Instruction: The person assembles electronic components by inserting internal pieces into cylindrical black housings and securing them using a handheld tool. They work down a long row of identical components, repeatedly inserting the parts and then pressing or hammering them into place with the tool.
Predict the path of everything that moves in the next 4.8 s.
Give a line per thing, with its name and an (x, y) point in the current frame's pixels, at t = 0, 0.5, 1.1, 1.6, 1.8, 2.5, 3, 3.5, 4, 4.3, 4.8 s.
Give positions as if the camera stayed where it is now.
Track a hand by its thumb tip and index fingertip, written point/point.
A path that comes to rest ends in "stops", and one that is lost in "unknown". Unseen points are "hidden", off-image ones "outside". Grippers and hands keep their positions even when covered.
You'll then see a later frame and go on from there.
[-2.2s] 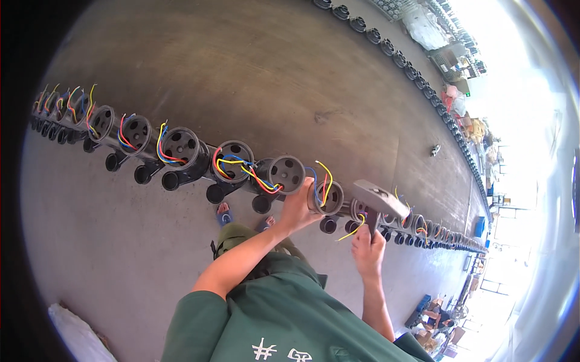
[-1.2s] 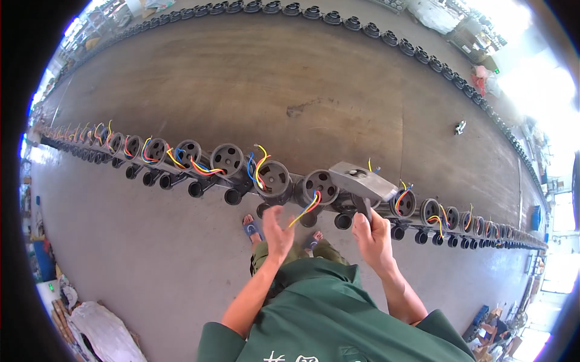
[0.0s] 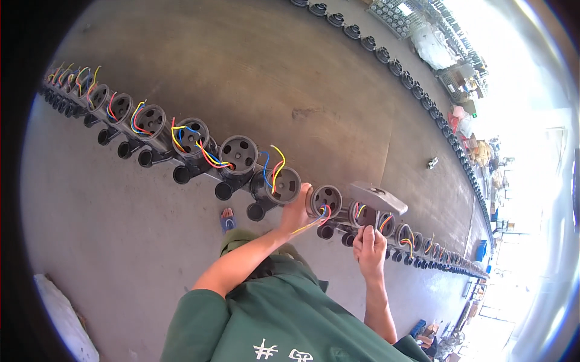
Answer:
steel-headed hammer with dark handle: (374, 209) (376, 209) (345, 207) (330, 212) (345, 210) (397, 219) (393, 218) (402, 221) (392, 224) (380, 216) (379, 218)
left hand: (324, 214)/(311, 186) (324, 215)/(311, 186) (323, 217)/(310, 185) (318, 215)/(313, 187) (310, 213)/(295, 187) (348, 225)/(342, 195) (350, 224)/(344, 196) stops
right hand: (364, 226)/(357, 242) (364, 226)/(357, 243) (345, 223)/(344, 234) (330, 227)/(330, 236) (348, 230)/(342, 244) (388, 235)/(380, 249) (385, 233)/(377, 246) (388, 234)/(378, 249) (376, 233)/(371, 246) (377, 233)/(370, 249) (376, 233)/(367, 249)

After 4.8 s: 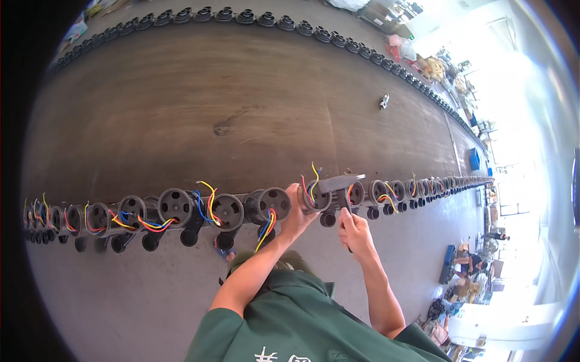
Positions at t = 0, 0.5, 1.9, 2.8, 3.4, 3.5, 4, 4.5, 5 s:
steel-headed hammer with dark handle: (342, 193) (341, 189) (368, 195) (389, 187) (361, 197) (363, 189) (356, 194) (355, 196) (399, 196)
left hand: (320, 211)/(302, 186) (316, 210)/(298, 185) (340, 214)/(328, 199) (347, 207)/(330, 185) (347, 206)/(331, 185) (347, 206)/(332, 186) (345, 204)/(330, 184) (344, 205)/(331, 184) (352, 221)/(343, 212)
right hand: (344, 209)/(343, 228) (344, 208)/(343, 223) (371, 213)/(370, 219) (383, 205)/(385, 218) (365, 208)/(367, 219) (371, 205)/(374, 218) (364, 210)/(365, 222) (362, 211)/(359, 221) (400, 212)/(398, 223)

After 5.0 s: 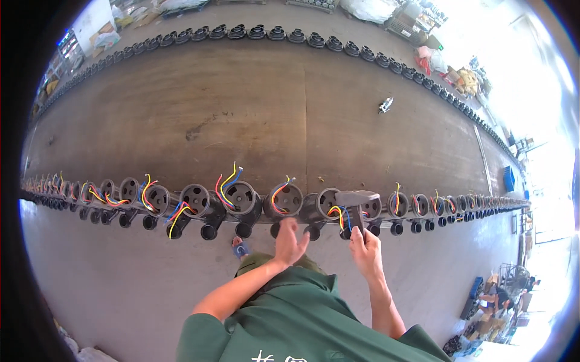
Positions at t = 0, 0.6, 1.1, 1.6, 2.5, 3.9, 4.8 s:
steel-headed hammer with dark handle: (356, 207) (357, 201) (366, 199) (372, 206) (363, 204) (387, 201) (385, 201)
left hand: (307, 235)/(295, 224) (330, 221)/(311, 192) (330, 220)/(315, 194) (331, 222)/(316, 195) (332, 221)/(317, 194) (362, 221)/(340, 202) (366, 219)/(350, 196)
right hand: (355, 228)/(354, 243) (359, 220)/(356, 236) (362, 218)/(356, 235) (362, 225)/(354, 237) (352, 223)/(345, 241) (392, 221)/(390, 234) (393, 216)/(391, 234)

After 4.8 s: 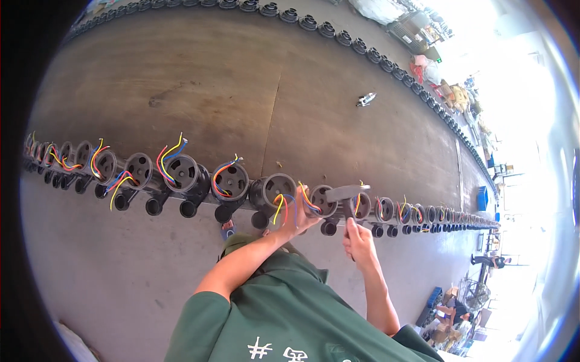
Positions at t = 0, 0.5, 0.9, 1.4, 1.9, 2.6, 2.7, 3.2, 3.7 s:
steel-headed hammer with dark handle: (346, 201) (345, 203) (337, 210) (324, 201) (361, 216) (364, 206) (364, 201) (367, 203) (383, 204)
left hand: (324, 216)/(310, 189) (321, 220)/(311, 189) (323, 220)/(309, 190) (311, 212)/(303, 192) (301, 212)/(288, 205) (350, 218)/(340, 192) stops
right hand: (353, 219)/(348, 238) (350, 221)/(345, 240) (339, 227)/(336, 244) (334, 221)/(331, 227) (369, 235)/(363, 237) (368, 221)/(367, 229) (369, 219)/(370, 230) (373, 219)/(373, 233) (383, 221)/(380, 236)

